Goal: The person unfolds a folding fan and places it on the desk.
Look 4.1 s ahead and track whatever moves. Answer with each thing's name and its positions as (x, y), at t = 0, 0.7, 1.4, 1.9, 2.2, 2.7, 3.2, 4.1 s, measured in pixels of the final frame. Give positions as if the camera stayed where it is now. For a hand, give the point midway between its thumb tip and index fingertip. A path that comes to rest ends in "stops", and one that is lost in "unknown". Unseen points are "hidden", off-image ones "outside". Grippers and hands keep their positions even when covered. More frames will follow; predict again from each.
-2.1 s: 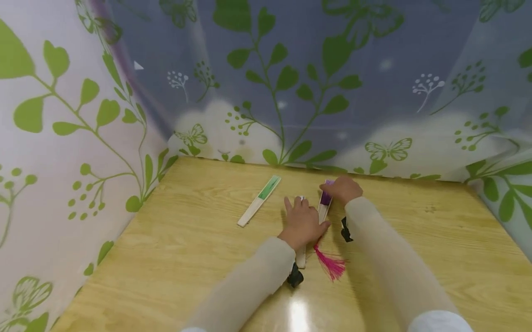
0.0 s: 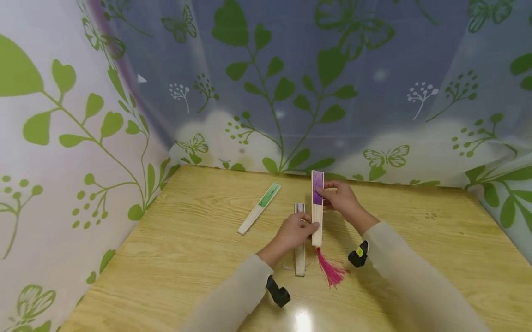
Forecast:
purple folding fan with pink tassel: (318, 208) (310, 223) (308, 225) (305, 222) (305, 220) (304, 216) (302, 212) (299, 205)
left hand: (314, 222) (305, 234) (304, 236) (300, 233) (299, 231) (297, 229) (293, 226) (292, 223)
right hand: (317, 187) (314, 203) (310, 208) (309, 205) (310, 205) (313, 204) (316, 203) (321, 200)

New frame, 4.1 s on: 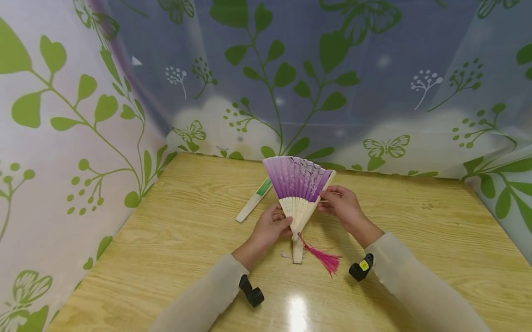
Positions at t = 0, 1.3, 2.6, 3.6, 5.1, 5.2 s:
purple folding fan with pink tassel: (298, 196) (294, 188) (288, 178) (283, 173) (363, 198) (367, 201)
left hand: (291, 213) (288, 207) (278, 197) (268, 189) (330, 193) (333, 196)
right hand: (319, 191) (326, 190) (326, 192) (322, 210) (357, 241) (358, 243)

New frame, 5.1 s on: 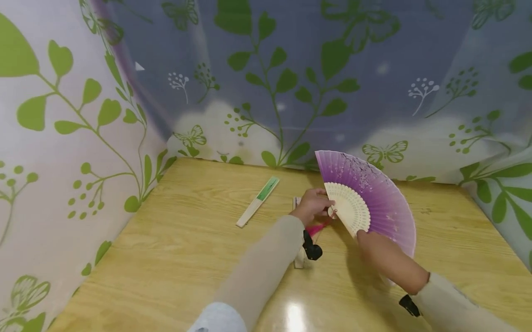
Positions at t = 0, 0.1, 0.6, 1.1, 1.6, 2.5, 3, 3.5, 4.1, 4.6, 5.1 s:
purple folding fan with pink tassel: (366, 201) (369, 204) (382, 228) (392, 230) (399, 231) (409, 238) stops
white folding fan with red blossoms: (297, 205) (297, 205) (297, 205) (297, 205) (297, 205) (297, 205) (297, 205) (297, 205) (297, 205) (303, 236) (302, 237)
left hand: (331, 197) (333, 200) (347, 213) (358, 212) (366, 203) (357, 199) (333, 194) (306, 206) (296, 225) (299, 231) (297, 231)
right hand: (358, 245) (359, 247) (373, 269) (378, 265) (385, 262) (387, 233) (354, 196) (318, 190) (301, 204) (295, 211) (294, 212)

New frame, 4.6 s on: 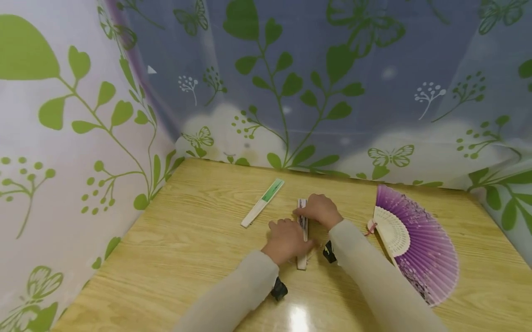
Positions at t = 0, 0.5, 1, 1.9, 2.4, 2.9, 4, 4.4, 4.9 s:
white folding fan with red blossoms: (303, 232) (303, 233) (303, 232) (309, 225) (310, 223) (307, 221) (306, 217) stops
right hand: (299, 212) (298, 214) (302, 213) (304, 200) (308, 199) stops

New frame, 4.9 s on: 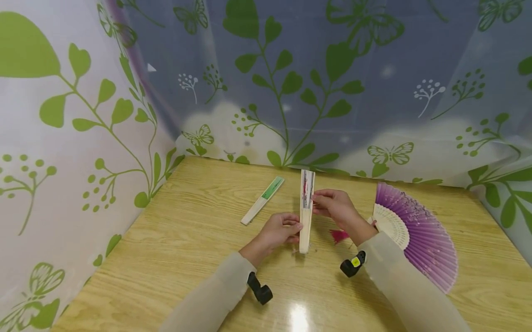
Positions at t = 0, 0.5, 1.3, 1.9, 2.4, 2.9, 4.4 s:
white folding fan with red blossoms: (306, 210) (307, 206) (306, 199) (304, 194) (299, 189) (294, 185) (286, 182)
left hand: (301, 220) (302, 218) (298, 214) (294, 210) (288, 205) (283, 199) (268, 193)
right hand: (310, 194) (314, 193) (318, 192) (321, 192) (324, 191) (323, 192) (318, 208)

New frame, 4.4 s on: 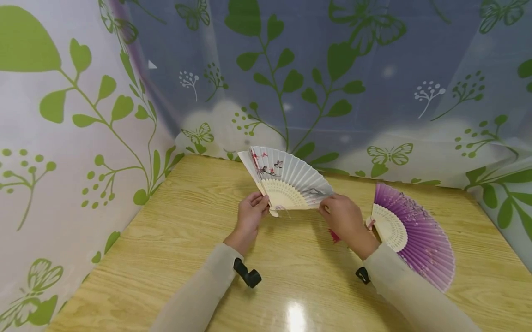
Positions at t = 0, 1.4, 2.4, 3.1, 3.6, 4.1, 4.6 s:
white folding fan with red blossoms: (286, 182) (293, 181) (315, 192) (322, 214) (325, 221) (329, 223) (328, 225)
left hand: (268, 192) (265, 188) (281, 185) (290, 195) (296, 202) stops
right hand: (318, 208) (316, 227) (312, 240) (303, 248) (302, 252) stops

